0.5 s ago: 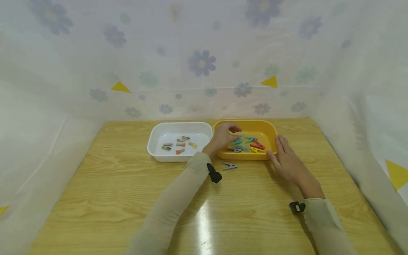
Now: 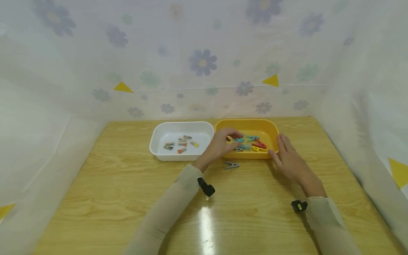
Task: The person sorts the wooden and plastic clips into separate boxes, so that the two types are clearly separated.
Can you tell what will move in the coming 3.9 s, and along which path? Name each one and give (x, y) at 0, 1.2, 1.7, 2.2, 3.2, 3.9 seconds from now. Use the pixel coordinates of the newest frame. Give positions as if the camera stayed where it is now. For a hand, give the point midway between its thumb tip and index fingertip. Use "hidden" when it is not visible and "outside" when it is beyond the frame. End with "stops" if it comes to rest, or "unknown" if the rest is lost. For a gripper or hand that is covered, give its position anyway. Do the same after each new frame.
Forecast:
gray plastic clothespin: (231, 165) (231, 165) (232, 166) (234, 167) (242, 140) hidden
left hand: (244, 140) (231, 166) (232, 168) (234, 169) (242, 141) (244, 136)

